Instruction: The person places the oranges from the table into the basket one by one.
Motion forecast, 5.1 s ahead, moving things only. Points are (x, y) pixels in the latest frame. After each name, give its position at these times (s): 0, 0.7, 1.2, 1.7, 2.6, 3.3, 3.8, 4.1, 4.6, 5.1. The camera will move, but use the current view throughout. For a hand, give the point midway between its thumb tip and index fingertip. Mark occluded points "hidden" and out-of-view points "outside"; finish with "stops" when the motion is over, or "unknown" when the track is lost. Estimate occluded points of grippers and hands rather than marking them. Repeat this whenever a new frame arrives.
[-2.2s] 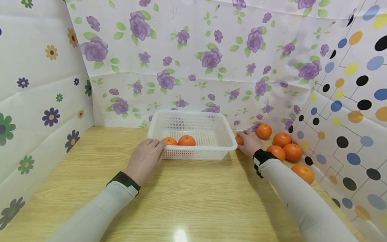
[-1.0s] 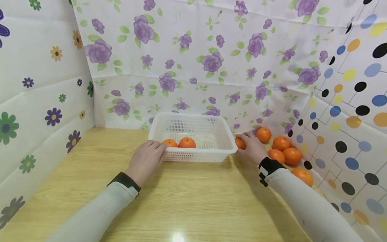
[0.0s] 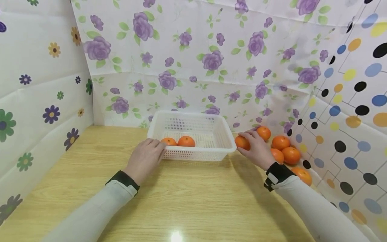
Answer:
orange: (243, 143) (245, 142) (244, 137) (237, 136) (221, 136) (212, 136) (208, 138) (207, 139) (205, 142) (204, 144)
right hand: (235, 141) (237, 139) (237, 135) (230, 134) (213, 134) (205, 134) (202, 136) (200, 137) (199, 139) (197, 140)

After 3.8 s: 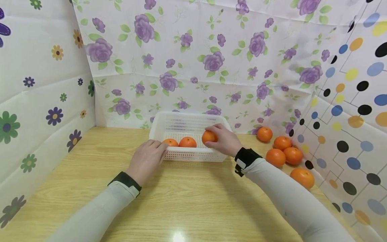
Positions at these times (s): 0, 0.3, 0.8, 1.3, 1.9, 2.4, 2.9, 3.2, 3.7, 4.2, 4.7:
orange: (210, 138) (208, 140) (207, 142) (205, 144) (205, 147) (205, 147) (205, 148) (206, 148) (207, 147) stops

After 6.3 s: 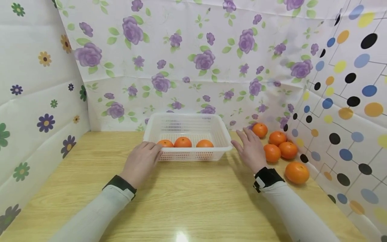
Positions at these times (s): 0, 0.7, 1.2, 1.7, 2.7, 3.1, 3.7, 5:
right hand: (232, 136) (248, 141) (257, 140) (258, 141) (260, 146) (261, 146) (261, 147) (256, 148)

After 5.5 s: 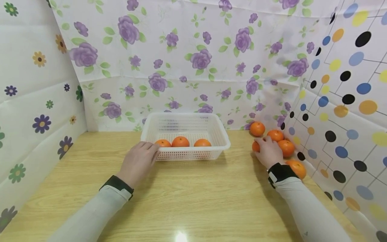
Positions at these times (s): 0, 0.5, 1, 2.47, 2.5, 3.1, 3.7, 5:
orange: (259, 147) (254, 140) (249, 133) (212, 128) (212, 128) (208, 131) (207, 136) (207, 139)
right hand: (251, 145) (246, 138) (241, 132) (206, 128) (206, 128) (202, 130) (202, 135) (201, 136)

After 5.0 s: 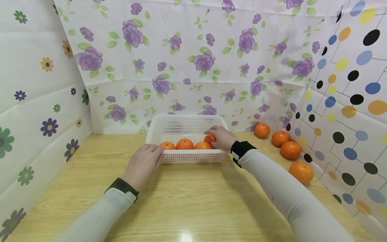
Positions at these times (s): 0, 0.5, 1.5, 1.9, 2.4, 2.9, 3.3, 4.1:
right hand: (205, 137) (206, 134) (218, 132) (226, 135) (239, 141) (250, 145) (260, 149) (277, 157)

